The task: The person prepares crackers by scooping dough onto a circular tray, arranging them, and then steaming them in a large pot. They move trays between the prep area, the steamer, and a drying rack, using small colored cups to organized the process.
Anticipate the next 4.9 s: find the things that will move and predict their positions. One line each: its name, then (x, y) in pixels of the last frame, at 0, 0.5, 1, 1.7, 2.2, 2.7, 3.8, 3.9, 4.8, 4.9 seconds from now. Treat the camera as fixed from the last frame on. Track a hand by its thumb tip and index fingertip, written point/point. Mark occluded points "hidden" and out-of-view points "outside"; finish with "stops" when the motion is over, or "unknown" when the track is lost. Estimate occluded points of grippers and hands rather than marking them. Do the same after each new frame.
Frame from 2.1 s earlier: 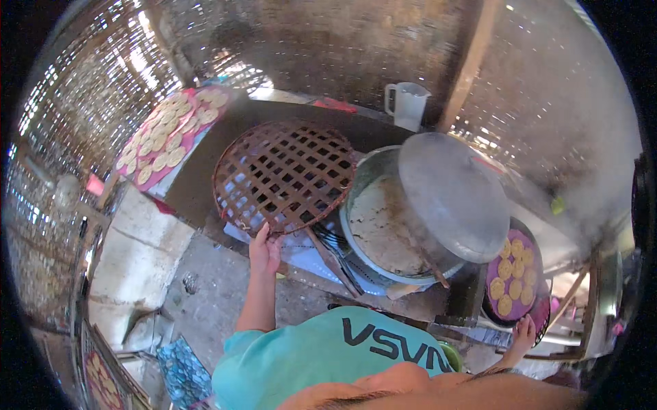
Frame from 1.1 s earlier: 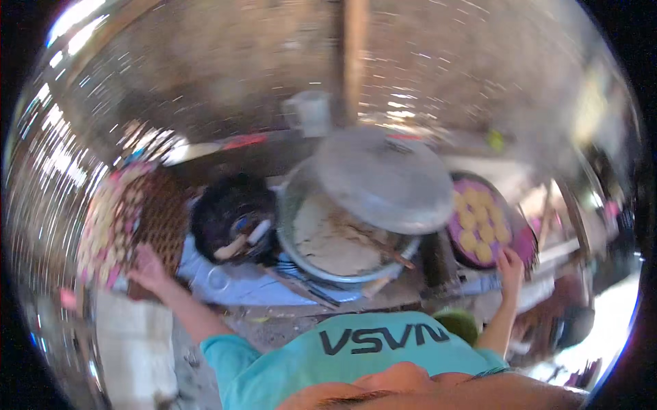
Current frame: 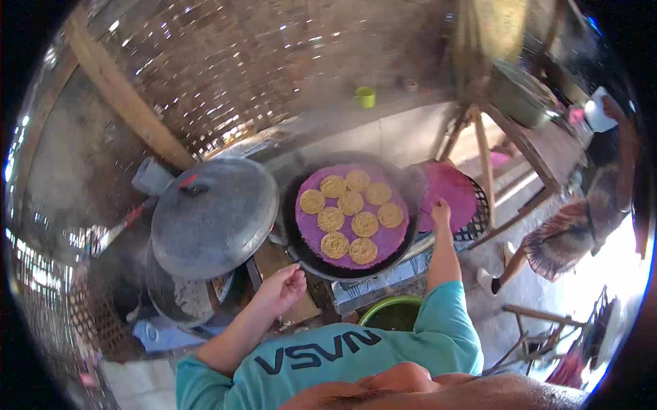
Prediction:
brown round bamboo lattice tray: (97, 311) (97, 311) (97, 311) (97, 311) (97, 311) (97, 311) (97, 311) (101, 320) (63, 286) (87, 273)
stack of round steamer trays: (351, 220) (351, 220) (351, 220) (348, 222) (367, 228) (183, 321) (117, 292) (124, 294) stops
purple mat with crackers: (351, 215) (351, 215) (351, 215) (345, 219) (355, 221) (129, 350) (83, 321) stops
thin metal hook: hidden hidden (278, 266) (286, 220) (241, 199) (72, 256) hidden hidden hidden hidden
thin metal hook: hidden (428, 211) (426, 204) (421, 190) (488, 137) hidden hidden hidden hidden hidden
left hand: (287, 273)/(293, 272) (287, 262)/(296, 270) (284, 262)/(284, 261) (287, 210)/(272, 198) (217, 166)/(200, 138) (33, 238)/(26, 203) (71, 324)/(68, 316) (88, 336)/(85, 334) (87, 368)/(80, 364) (105, 377)/(97, 374)
right hand: (427, 203)/(431, 196) (434, 195)/(433, 198) (443, 166)/(439, 168) (434, 146)/(426, 150) (513, 60)/(491, 61) unknown

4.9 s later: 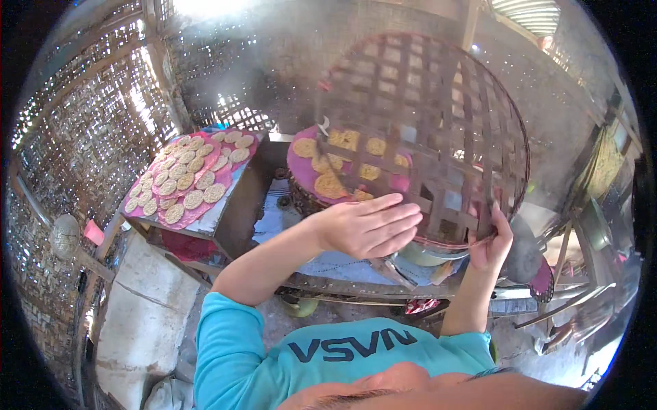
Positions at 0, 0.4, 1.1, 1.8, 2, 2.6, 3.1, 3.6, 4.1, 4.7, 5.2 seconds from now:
brown round bamboo lattice tray: (423, 141) (501, 213) (404, 191) (217, 240) (165, 342) hidden outside (177, 359) (168, 328) (173, 227) (385, 127)
purple mat with crackers: (347, 164) (352, 164) (352, 167) (202, 269) (156, 383) hidden hidden hidden hidden hidden hidden
dark round bamboo lattice tray: hidden hidden hidden hidden hidden hidden hidden (353, 170) (357, 164) (267, 174) (268, 182)
left hand: (393, 242)/(407, 229) (411, 189)/(396, 176) (412, 176)/(410, 172) (268, 396)/(257, 397) outside outside outside outside/(178, 409) (184, 397)/(172, 382) (157, 313)/(146, 291) (293, 174)/(288, 156)
right hand: (512, 206)/(492, 184) (543, 269)/(536, 256) (454, 205)/(437, 201) (306, 212)/(281, 218) (205, 302)/(192, 314) unknown

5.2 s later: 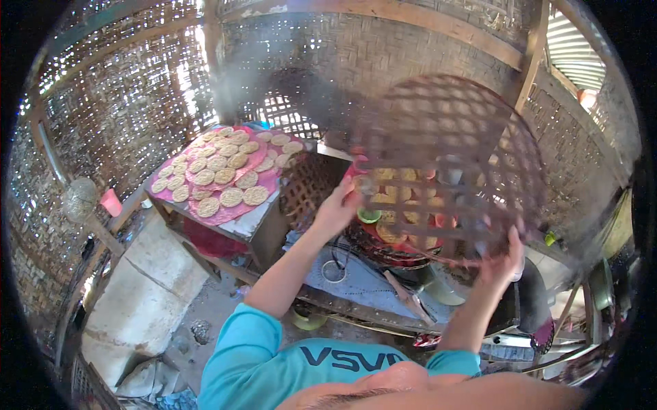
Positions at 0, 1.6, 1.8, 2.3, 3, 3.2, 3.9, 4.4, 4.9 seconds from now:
brown round bamboo lattice tray: (448, 169) (545, 355) (545, 328) (517, 240) (518, 243) (523, 256) (511, 262) (456, 238) (410, 210)
red mat with crackers: (403, 205) (403, 205) (403, 205) (403, 205) (403, 205) (402, 205) (398, 203) (414, 205) (393, 219)
small green and pink nesting cups: (369, 214) (452, 218) (453, 220) (306, 260) (299, 242) stops
left hand: (354, 198)/(350, 177) (445, 228)/(457, 213) (442, 228)/(459, 212) (305, 270)/(307, 259) (452, 239)/(443, 226) (461, 230)/(448, 217) (449, 215)/(443, 212) (457, 205)/(451, 202) (360, 296)/(361, 283)
right hand: (515, 233)/(514, 212) outside (547, 396)/(551, 388) (541, 293)/(541, 286) (540, 292)/(544, 285) (542, 305)/(546, 297) (534, 305)/(537, 294) (484, 266)/(486, 255) (457, 239)/(454, 224)

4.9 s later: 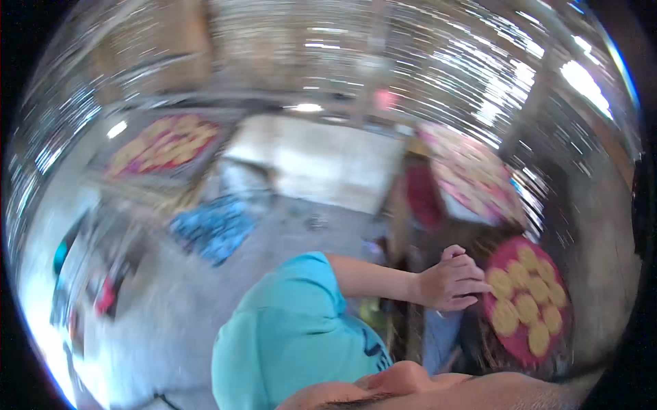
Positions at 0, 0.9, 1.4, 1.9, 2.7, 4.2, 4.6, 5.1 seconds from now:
brown round bamboo lattice tray: (528, 320) (180, 121) (286, 137) (563, 340) hidden outside outside outside
red mat with crackers: (524, 299) (172, 119) (162, 146) stops
dark round bamboo lattice tray: hidden hidden hidden (519, 299) (555, 294) (491, 252) stops
small yellow cup: hidden hidden hidden hidden (546, 266) (542, 339) (522, 368) (528, 320)
left hand: (470, 299)/(484, 288) (151, 238)/(147, 235) (208, 207)/(208, 202) (409, 275)/(426, 268) (522, 257)/(529, 253) (535, 343)/(545, 334) (515, 365)/(526, 368) (516, 324)/(535, 330)
right hand: (518, 375)/(528, 367) (202, 121)/(205, 116) (330, 159)/(334, 148) outside unknown

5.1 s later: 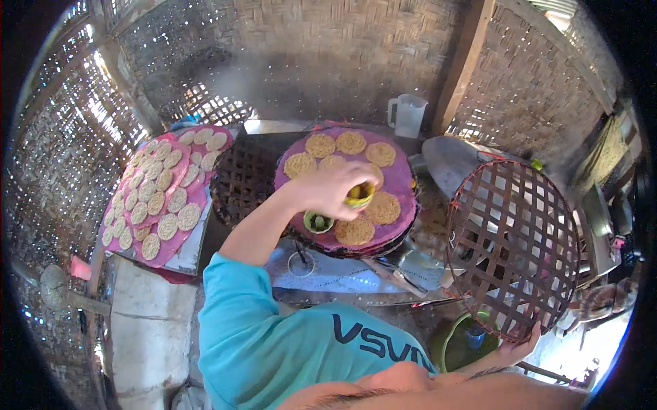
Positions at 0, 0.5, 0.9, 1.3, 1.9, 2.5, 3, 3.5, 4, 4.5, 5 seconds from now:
brown round bamboo lattice tray: (512, 250) (499, 230) (486, 222) (496, 242) (442, 256) (380, 207) (166, 340) hidden (141, 405) (435, 173) (509, 199)
purple mat with crackers: (346, 189) (346, 189) (346, 189) (346, 189) (344, 179) (353, 203) (154, 393) hidden hidden hidden hidden
dark round bamboo lattice tray: hidden hidden hidden hidden hidden hidden hidden hidden hidden (306, 260) (347, 193)
small yellow cup: (358, 192) (274, 225) (267, 261) (261, 261) stops
small green cup: (319, 220) (282, 224) hidden hidden hidden hidden hidden hidden hidden hidden hidden
left hand: (356, 209)/(376, 180) (287, 241)/(282, 210) (268, 275)/(272, 252) (335, 242)/(327, 234) (391, 187)/(386, 189) (392, 292)/(387, 273) outside unknown
right hand: (539, 325)/(545, 312) (541, 300)/(541, 285) (535, 288)/(538, 271) (537, 307)/(542, 290) (503, 299)/(503, 280) (434, 233)/(425, 215) (238, 308)/(216, 300) outside (156, 393)/(142, 378) (511, 284)/(518, 251) (550, 282)/(550, 264)

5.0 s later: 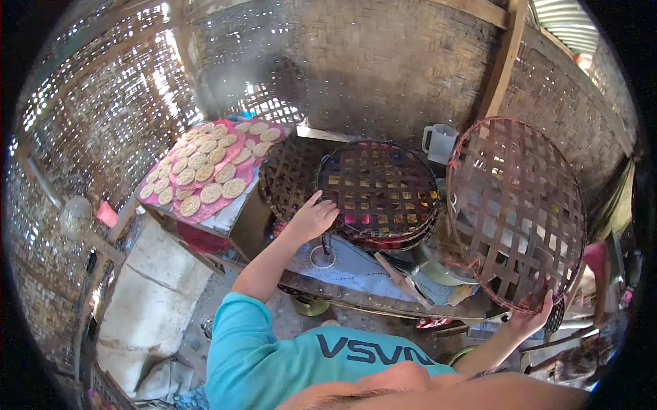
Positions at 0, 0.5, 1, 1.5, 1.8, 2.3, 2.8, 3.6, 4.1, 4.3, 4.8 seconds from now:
brown round bamboo lattice tray: (516, 213) (526, 223) (512, 226) (521, 261) (525, 294) (524, 292) (516, 257) (502, 241) (508, 256) (502, 251) (491, 276)
dark round bamboo lattice tray: (377, 189) (341, 109) (288, 163) (297, 180) stops
small blue cup: hidden (332, 161) (332, 161) (396, 148) (417, 159) (430, 194) (360, 224) (360, 220) (304, 261) (303, 251) (304, 245)
small blue cup: hidden (394, 157) (394, 157) (394, 157) (415, 160) hidden hidden hidden hidden hidden hidden
left hand: (330, 218)/(336, 209) (299, 149)/(286, 149) (330, 157)/(315, 132) (397, 161)/(391, 139) (414, 177)/(418, 158) (421, 205)/(438, 189) (353, 238)/(380, 215) (362, 233)/(377, 210) (309, 269)/(311, 249) (310, 264)/(308, 242) (399, 243)/(395, 235)
right hand: (551, 294)/(551, 279) (556, 309)/(561, 297) (548, 305)/(552, 294) (542, 341)/(546, 332) (532, 378)/(539, 368) (536, 377)/(542, 368) (548, 334)/(551, 320) (545, 310)/(548, 299) (545, 321)/(547, 310) (542, 318)/(545, 306) (539, 330)/(539, 317)

